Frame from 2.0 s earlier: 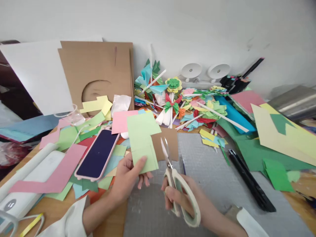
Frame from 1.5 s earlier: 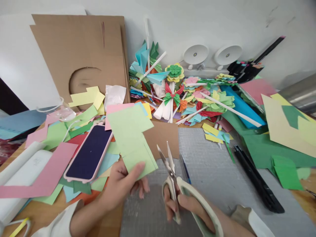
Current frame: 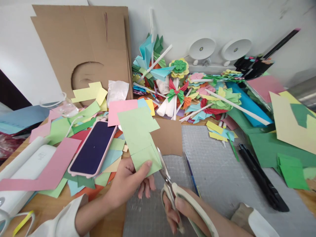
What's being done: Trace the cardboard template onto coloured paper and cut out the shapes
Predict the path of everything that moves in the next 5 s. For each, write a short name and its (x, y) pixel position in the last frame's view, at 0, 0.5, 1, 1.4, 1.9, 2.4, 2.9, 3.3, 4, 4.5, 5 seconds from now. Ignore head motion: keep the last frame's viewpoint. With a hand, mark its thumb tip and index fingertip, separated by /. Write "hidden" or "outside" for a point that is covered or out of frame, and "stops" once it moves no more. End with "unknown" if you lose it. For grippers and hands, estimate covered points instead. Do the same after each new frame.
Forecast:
white-handled scissors: (171, 188) (171, 188) (171, 188) (172, 187) (172, 188) (174, 187) (174, 185) (192, 170) (181, 182) (171, 192) (170, 191)
notched light green paper sheet: (139, 140) (139, 140) (138, 140) (144, 143) (144, 143) (149, 147) (149, 148) (135, 138) (117, 145) (130, 163) (129, 164)
left hand: (156, 160)/(153, 188) (156, 161)/(153, 189) (156, 161)/(153, 189) (160, 166)/(155, 198) (159, 166)/(155, 198) (164, 172)/(158, 206) (157, 166)/(154, 192) (134, 142)/(131, 162) (132, 145)/(131, 168) (148, 163)/(141, 195) (150, 164)/(142, 195)
right hand: (175, 200)/(170, 214) (174, 199)/(174, 214) (172, 195)/(173, 210) (178, 199)/(169, 211) (172, 199)/(169, 208) (172, 198)/(166, 208) (172, 192)/(171, 204) (190, 176)/(182, 186) (183, 191)/(171, 199) (175, 203)/(165, 213) (176, 203)/(167, 213)

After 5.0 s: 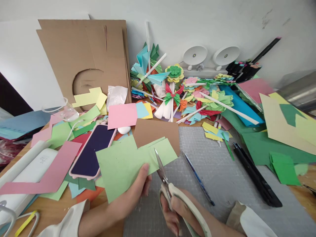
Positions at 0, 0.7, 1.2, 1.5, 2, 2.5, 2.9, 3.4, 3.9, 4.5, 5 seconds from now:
white-handled scissors: (168, 189) (167, 189) (169, 188) (169, 188) (170, 187) (170, 187) (169, 192) (165, 198) stops
notched light green paper sheet: (128, 165) (127, 164) (132, 166) (133, 166) (135, 170) (136, 168) (120, 149) (121, 141) (124, 139) stops
small light green paper square: hidden hidden hidden hidden hidden hidden (159, 158) (159, 158) (155, 157) (245, 154) (271, 159)
left hand: (148, 164)/(141, 194) (149, 164)/(141, 194) (152, 167)/(142, 201) (153, 169)/(142, 203) (155, 172)/(141, 208) (155, 170)/(144, 205) (140, 150)/(139, 167) (135, 142)/(137, 154) (140, 147)/(138, 164) (143, 148)/(139, 166) (142, 146)/(139, 162)
right hand: (173, 199)/(165, 211) (170, 198)/(165, 210) (172, 200)/(164, 210) (171, 197)/(164, 209) (174, 198)/(163, 208) (170, 193)/(165, 205) (165, 200)/(167, 211) (176, 208)/(173, 199) (159, 166)/(154, 156) (246, 155)/(238, 152) (277, 165)/(265, 155)

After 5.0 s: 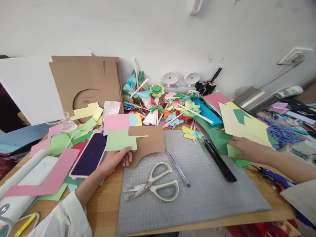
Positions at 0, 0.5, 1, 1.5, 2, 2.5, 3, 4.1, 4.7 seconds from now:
notched light green paper sheet: (120, 140) (122, 142) (126, 145) stops
small light green paper square: (233, 151) (235, 151) (179, 142) (156, 148) (148, 163) (143, 158) (142, 156) (145, 161) (143, 157)
bright green paper squares: (242, 162) (242, 161) (174, 159) (138, 154) (137, 161) (132, 154) (132, 152) (140, 161) (137, 165)
bright green paper square: (236, 149) (236, 149) (236, 149) (236, 149) (236, 149) (230, 149) (230, 141) (147, 159) (148, 163)
thin light green paper strip: (142, 136) (145, 139) stops
left hand: (133, 146)/(132, 160) (128, 144)/(135, 158) (135, 163)/(147, 162) (142, 158)/(139, 168) (147, 166)/(143, 172) (143, 158)/(137, 166) (142, 156)/(136, 164) (142, 164)/(149, 158) (136, 163)/(142, 163)
right hand: (237, 154)/(229, 148) (238, 153)/(233, 148) (173, 151)/(177, 147) (156, 147)/(155, 147) (149, 163)/(153, 168) (225, 147)/(231, 150) (231, 140)/(230, 142) (152, 159)/(150, 161) (153, 160)/(155, 162)

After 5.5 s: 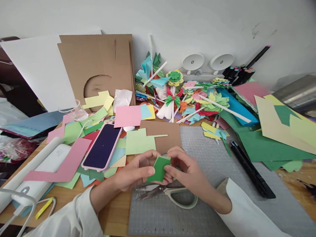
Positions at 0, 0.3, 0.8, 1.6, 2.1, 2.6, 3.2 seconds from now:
bright green paper square: (159, 169) (161, 170) (161, 173) (167, 168) (166, 164) (166, 162) (166, 159)
left hand: (155, 169)/(163, 163) (158, 168)/(166, 160) (158, 169)/(166, 157) (161, 170)/(165, 167) (157, 161)/(163, 162) (156, 162)/(166, 159) (157, 162)/(166, 159)
right hand: (166, 165)/(167, 162) (158, 187)/(161, 152) (159, 180)/(157, 154) (169, 161)/(170, 161) (169, 157)/(172, 159) (169, 158)/(171, 157) (172, 158)/(173, 160)

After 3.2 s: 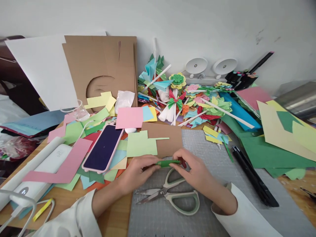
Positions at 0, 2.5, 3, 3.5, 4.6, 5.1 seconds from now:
white-handled scissors: (168, 194) (168, 194) (168, 194) (168, 194) (183, 168) (186, 168)
notched light green paper sheet: (141, 144) (143, 149) (144, 153) (146, 151) (143, 143) (157, 163)
bright green paper square: (168, 163) (216, 141) stops
thin light green paper strip: (162, 138) (163, 141) (165, 144) (169, 141) (166, 128) (184, 150)
left hand: (159, 166)/(168, 162) (142, 155)/(141, 134) (138, 145)/(139, 133) (140, 143)/(140, 140) (137, 140)/(131, 133) (149, 157)/(145, 147)

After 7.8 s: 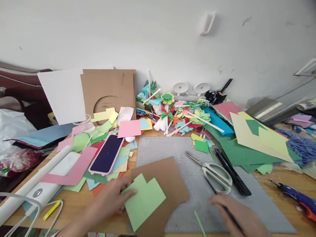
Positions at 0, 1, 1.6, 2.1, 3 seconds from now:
notched light green paper sheet: (144, 199) (154, 149) (152, 141) (151, 144) (150, 143)
blue ballpoint pen: (225, 207) (212, 155) (158, 145) (157, 150) (157, 147)
left hand: (136, 188)/(127, 194) (154, 166)/(145, 166) (146, 149)/(141, 159) (144, 157)/(148, 146) (144, 154)/(148, 143)
right hand: (221, 208)/(212, 202) (201, 163)/(201, 153) (161, 144)/(153, 141) (159, 149)/(150, 147) (160, 148)/(149, 144)

